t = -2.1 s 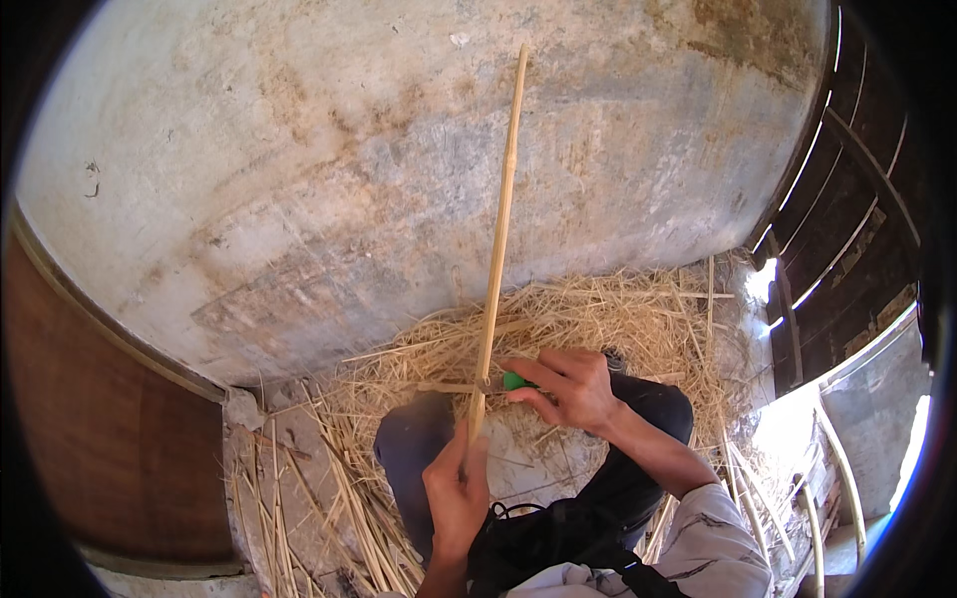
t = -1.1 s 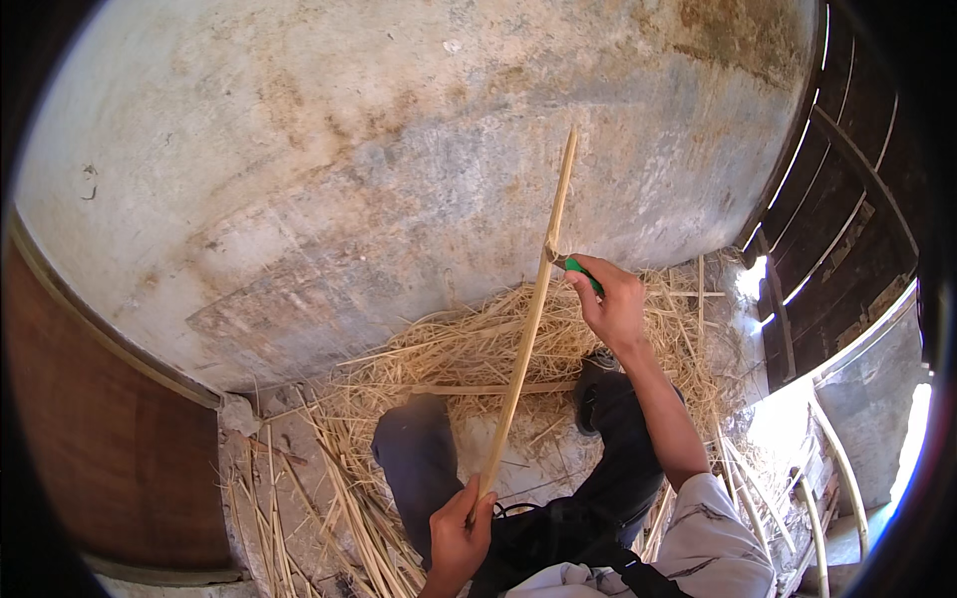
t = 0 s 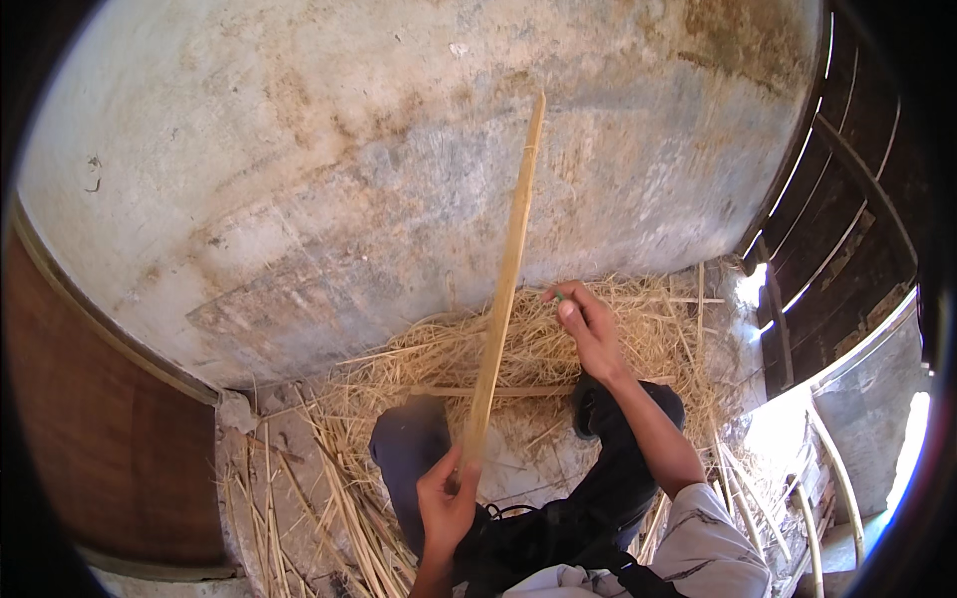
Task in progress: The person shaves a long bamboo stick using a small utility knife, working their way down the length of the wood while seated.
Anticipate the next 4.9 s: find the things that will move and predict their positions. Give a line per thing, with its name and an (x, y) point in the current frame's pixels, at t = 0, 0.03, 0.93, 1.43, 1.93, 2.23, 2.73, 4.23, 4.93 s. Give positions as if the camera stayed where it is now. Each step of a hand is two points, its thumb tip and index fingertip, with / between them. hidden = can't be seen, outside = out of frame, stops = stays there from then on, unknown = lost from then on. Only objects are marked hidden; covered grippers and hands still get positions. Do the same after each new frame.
long bamboo stick: (501, 306) (501, 305) (489, 284) (518, 316) (511, 334) (526, 331) (559, 307) (493, 305) (502, 353)
green utility knife: (564, 300) (557, 309) (519, 372) (568, 283) (563, 279) (569, 305) (594, 297) (510, 374) (595, 256)
left hand: (475, 461)/(467, 439) (475, 458)/(465, 435) (479, 445)/(467, 423) (487, 482)/(475, 459) (476, 500)/(470, 478) (478, 495)/(492, 480) (485, 445)/(498, 453) (479, 433)/(478, 433) (476, 488)/(478, 489)
right hand: (557, 304)/(546, 299) (549, 315)/(541, 308) (509, 387)/(505, 355) (547, 291)/(551, 270) (547, 282)/(549, 269) (570, 286)/(538, 291) (573, 289)/(552, 280) (508, 383)/(508, 354) (587, 256)/(575, 256)

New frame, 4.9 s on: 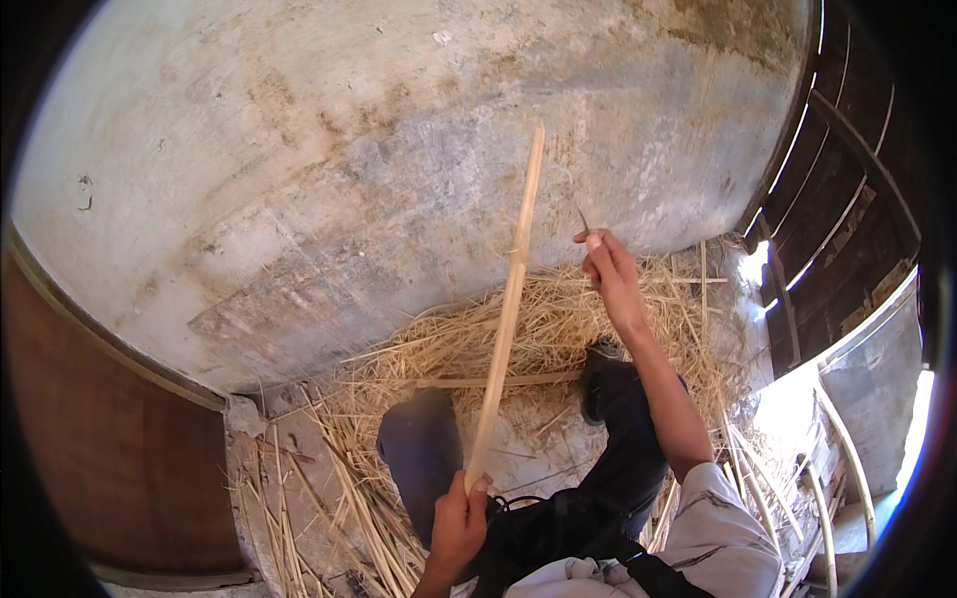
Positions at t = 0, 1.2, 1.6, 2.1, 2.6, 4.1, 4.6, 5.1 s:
long bamboo stick: (502, 344) (503, 335) (506, 346) (502, 354) (486, 363) (517, 365) (490, 355) (490, 352)
green utility knife: (592, 239) (551, 331) (541, 331) (536, 330) (572, 304) (601, 303) (568, 308) (536, 342)
left hand: (483, 483)/(485, 483) (492, 410)/(484, 412) (502, 426)/(487, 425) (491, 437)/(485, 438) (482, 441)/(476, 444) (505, 441)/(500, 441) (483, 431)/(488, 442) (493, 429)/(484, 431)
right hand: (584, 240)/(572, 240) (537, 341)/(540, 310) (529, 345)/(536, 309) (526, 341)/(531, 308) (543, 316)/(551, 295) (562, 298)/(560, 303) (550, 319)/(562, 309) (530, 353)/(527, 329)

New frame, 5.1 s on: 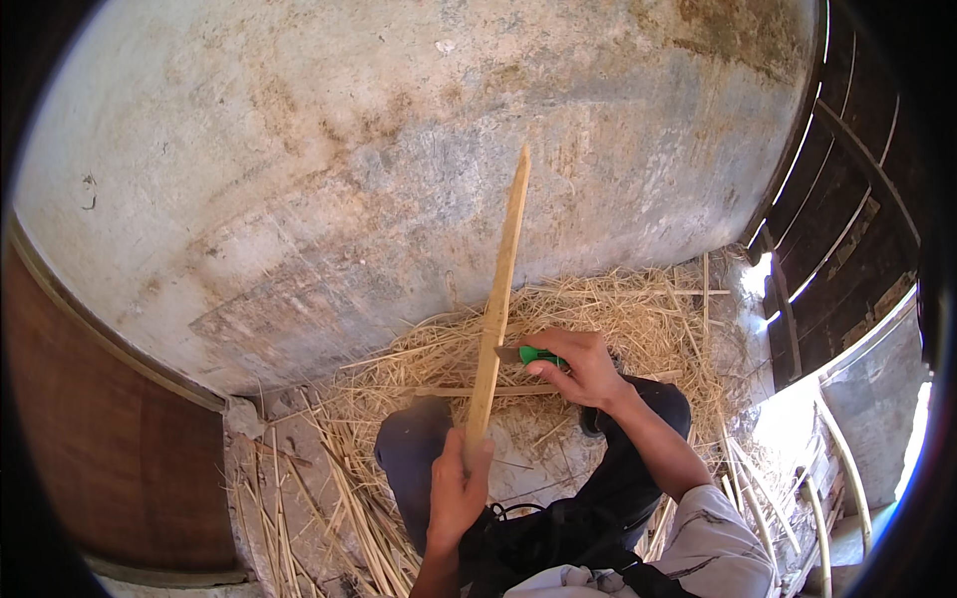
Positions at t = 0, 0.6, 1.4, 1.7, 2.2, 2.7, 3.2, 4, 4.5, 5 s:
long bamboo stick: (487, 365) (489, 372) (481, 367) (481, 371) (482, 372) (472, 372) (515, 399) (491, 386) (484, 381) (484, 382)
green utility knife: (534, 356) (530, 352) (523, 350) (523, 349) (520, 350) (515, 348) (600, 258) (528, 369) (522, 356) (518, 349)
left hand: (488, 441)/(480, 442) (484, 453)/(474, 459) (477, 450)/(464, 453) (480, 450)/(467, 454) (482, 453)/(469, 454) (473, 450)/(460, 454) (493, 479)/(478, 479) (483, 467)/(467, 471) (483, 461)/(467, 464) (483, 453)/(468, 455)
right hand: (527, 367)/(525, 343) (523, 367)/(523, 336) (517, 362)/(520, 332) (516, 362)/(519, 328) (512, 363)/(515, 329) (508, 362)/(512, 328) (579, 274)/(584, 261) (518, 385)/(519, 349) (513, 373)/(515, 342) (511, 364)/(513, 333)

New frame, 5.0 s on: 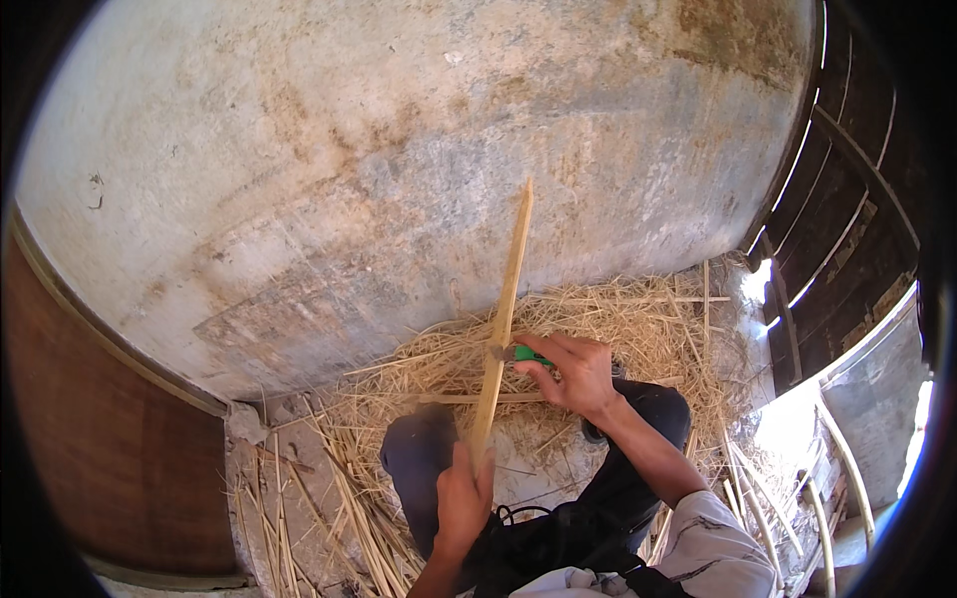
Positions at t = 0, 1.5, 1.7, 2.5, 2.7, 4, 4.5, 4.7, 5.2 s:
long bamboo stick: (490, 386) (503, 390) (501, 389) (501, 391) (502, 402) (491, 417) (508, 412) (511, 419) (505, 436)
green utility knife: (525, 353) (543, 342) (540, 374) (562, 330) (616, 284) (593, 327) (551, 355) (565, 331) (591, 286)
left hand: (490, 456)/(475, 458) (512, 429)/(496, 415) (507, 427)/(494, 415) (505, 447)/(513, 433) (501, 462)/(508, 444) (488, 471)/(497, 455) (497, 463)/(513, 455) (500, 470)/(514, 463) (495, 492)/(511, 487)
right hand: (519, 368)/(521, 338) (531, 351)/(526, 343) (530, 388)/(530, 361) (556, 333)/(561, 314) (599, 290)/(599, 280) (577, 335)/(573, 318) (537, 373)/(544, 346) (548, 344)/(556, 320) (585, 280)/(590, 271)

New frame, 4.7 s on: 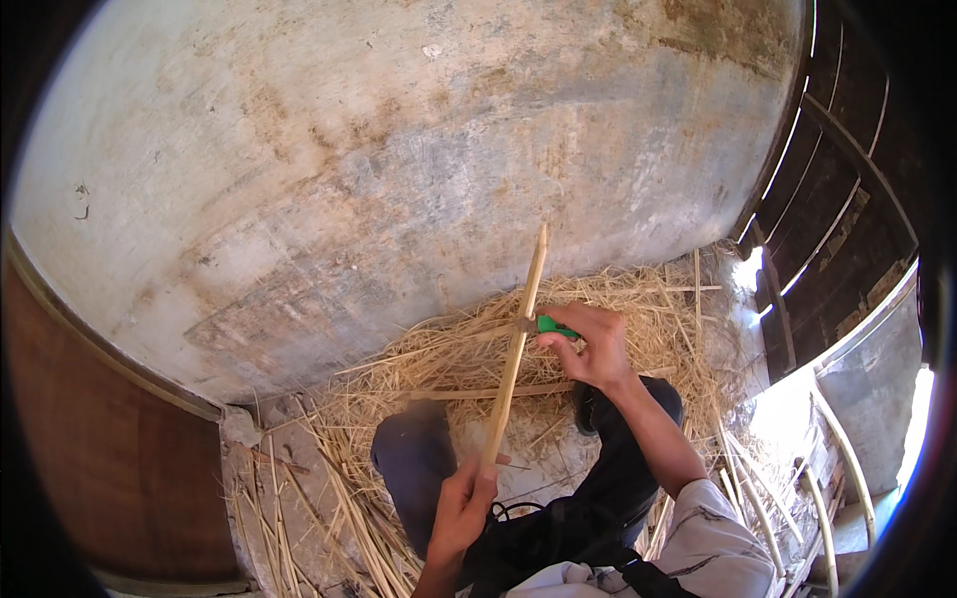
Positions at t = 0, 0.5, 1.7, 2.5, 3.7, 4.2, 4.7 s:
long bamboo stick: (499, 416) (494, 433) (489, 430) (478, 419) (482, 418) (467, 401) (483, 377)
green utility knife: (550, 326) (576, 279) (557, 304) (504, 398) (538, 340) stops
left hand: (489, 468)/(504, 460) (486, 489)/(502, 484) (481, 484)/(494, 479) (466, 457)/(485, 477) (467, 453)/(477, 481) (460, 435)/(488, 460) (483, 407)/(498, 414)
right hand: (534, 339)/(541, 315) (570, 274)/(576, 263) (545, 306)/(547, 289) (498, 414)/(500, 384) (531, 345)/(525, 339) (529, 345)/(535, 332) (529, 332)/(516, 335)

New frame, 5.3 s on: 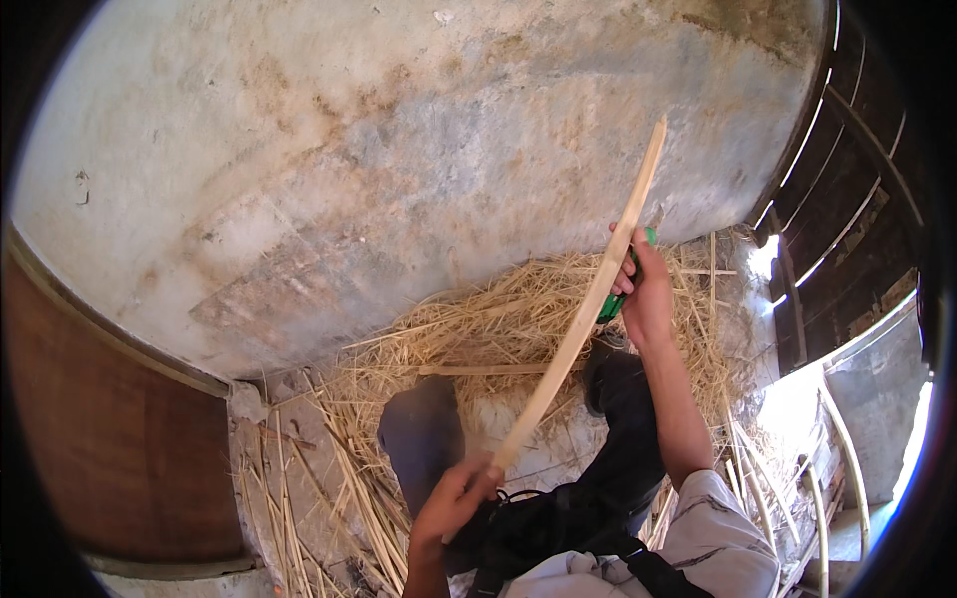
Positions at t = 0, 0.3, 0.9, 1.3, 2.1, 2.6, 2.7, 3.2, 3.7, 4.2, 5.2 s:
long bamboo stick: (580, 329) (525, 289) (536, 252) (530, 257) (522, 270) (532, 261) (530, 257) (526, 275) (503, 277) (517, 281) (503, 337)
green utility knife: (632, 269) (581, 298) (521, 384) (517, 379) (538, 336) (538, 344) (538, 346) (537, 346) (557, 347) (528, 357) (679, 208)
left hand: (495, 471)/(501, 465) (477, 429)/(480, 424) (490, 420)/(480, 405) (489, 418)/(478, 406) (481, 434)/(474, 427) (480, 425)/(477, 424) (485, 428)/(480, 427) (486, 432)/(480, 432) (471, 448)/(482, 450) (481, 448)/(476, 447) (459, 494)/(459, 498)
right hand: (641, 231)/(611, 226) (574, 309)/(573, 266) (517, 402)/(525, 378) (514, 396)/(522, 374) (528, 346)/(540, 330) (526, 360)/(531, 332) (527, 363)/(532, 335) (529, 350)/(538, 328) (538, 363)/(544, 334) (518, 376)/(526, 349) (672, 201)/(670, 211)

